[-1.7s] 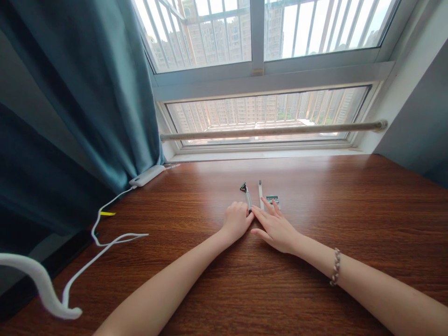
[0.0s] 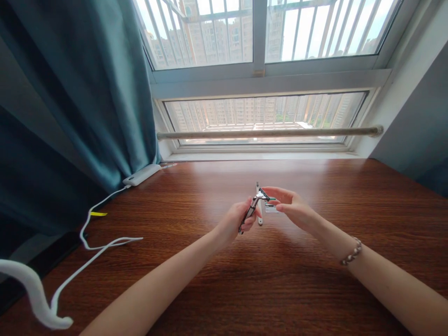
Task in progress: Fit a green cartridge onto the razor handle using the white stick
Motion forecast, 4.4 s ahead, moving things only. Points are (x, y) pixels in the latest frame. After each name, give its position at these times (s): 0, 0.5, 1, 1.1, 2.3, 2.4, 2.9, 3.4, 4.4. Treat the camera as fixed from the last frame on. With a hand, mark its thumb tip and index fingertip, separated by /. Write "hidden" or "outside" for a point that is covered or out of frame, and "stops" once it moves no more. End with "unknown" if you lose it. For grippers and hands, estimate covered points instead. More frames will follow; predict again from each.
black and silver razor handle: (250, 212) (253, 216) (253, 218) (253, 218) (241, 215) (241, 215) (241, 207) (238, 214) (241, 217)
white stick-shaped toothbrush: (260, 207) (260, 207) (260, 207) (260, 207) (260, 203) (262, 204) (265, 186) (295, 198) (269, 216)
green and black razor cartridge: (263, 193) (270, 204) (270, 204) (271, 204) (250, 219) stops
left hand: (252, 199)/(260, 216) (258, 205)/(256, 225) (259, 206)/(256, 227) (257, 205)/(255, 226) (253, 208)/(247, 212) (252, 208)/(248, 212) (249, 199)/(244, 205) (244, 216)/(246, 214) (245, 220)/(250, 217)
right hand: (273, 208)/(264, 191) (270, 215)/(261, 196) (272, 215)/(262, 197) (273, 215)/(263, 198) (260, 220)/(259, 219) (261, 221)/(260, 221) (271, 202)/(272, 189) (293, 219)/(295, 220) (287, 229)/(278, 223)

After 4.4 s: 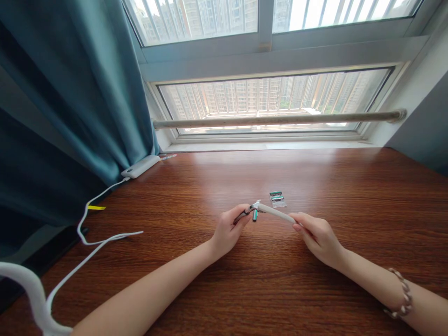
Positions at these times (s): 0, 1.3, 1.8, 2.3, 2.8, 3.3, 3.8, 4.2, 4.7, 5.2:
black and silver razor handle: (245, 212) (248, 209) (253, 219) (253, 219) (255, 221) (256, 229) (246, 223) (246, 222) (247, 223) (250, 224)
white stick-shaped toothbrush: (279, 214) (282, 214) (282, 215) (285, 207) (284, 211) (284, 203) (281, 208) (280, 208) (284, 205) (280, 207)
left hand: (250, 217)/(255, 213) (252, 221)/(255, 209) (258, 229)/(261, 222) (255, 226)/(261, 220) (256, 229)/(264, 221) (257, 226)/(268, 221) (248, 217)/(256, 217) stops

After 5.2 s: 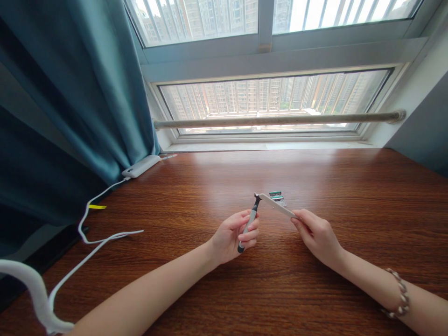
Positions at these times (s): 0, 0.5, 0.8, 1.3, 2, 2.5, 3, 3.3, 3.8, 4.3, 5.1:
left hand: (251, 218)/(256, 219) (254, 222)/(255, 221) (254, 222)/(255, 219) (255, 225)/(254, 213) (257, 226)/(253, 220) (257, 227)/(254, 221) (253, 218)/(264, 220) (253, 217)/(262, 222) (254, 220)/(265, 223) (255, 224)/(268, 228) (257, 224)/(268, 230)

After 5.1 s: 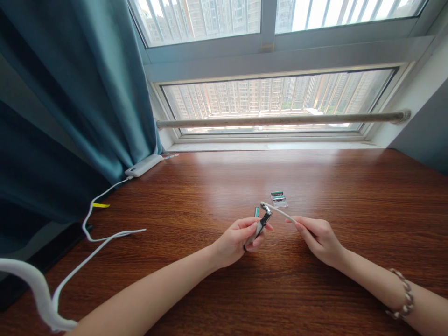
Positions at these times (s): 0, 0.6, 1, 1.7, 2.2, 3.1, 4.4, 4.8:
white stick-shaped toothbrush: (282, 213) (290, 208) (290, 205) (280, 207) (279, 211) (280, 209) (281, 209) (285, 206)
left hand: (259, 224)/(270, 230) (260, 225)/(258, 219) (260, 225)/(256, 218) (261, 227)/(256, 218) (263, 230)/(260, 210) (258, 222)/(264, 214) (253, 225)/(264, 223) (253, 225)/(265, 224)

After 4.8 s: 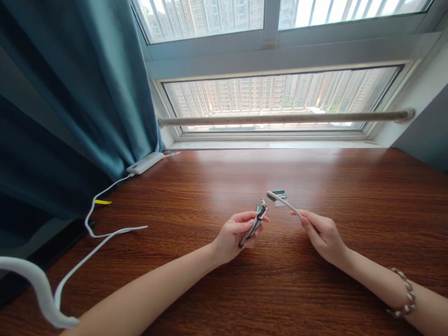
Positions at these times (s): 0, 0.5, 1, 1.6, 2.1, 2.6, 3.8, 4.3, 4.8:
black and silver razor handle: (254, 225) (255, 224) (255, 218) (254, 218) (256, 218) (253, 218) (253, 222) (253, 218) (252, 213)
white stick-shaped toothbrush: (287, 204) (291, 211) (286, 203) (284, 208) (284, 201) (282, 207) (280, 208) (287, 204) (278, 212)
left hand: (255, 223)/(267, 221) (257, 222)/(265, 218) (256, 220)/(256, 210) (260, 223)/(255, 212) (261, 225)/(256, 212) (259, 218)/(258, 212) (257, 215)/(263, 216) (258, 218)/(256, 214) (260, 220)/(252, 213)

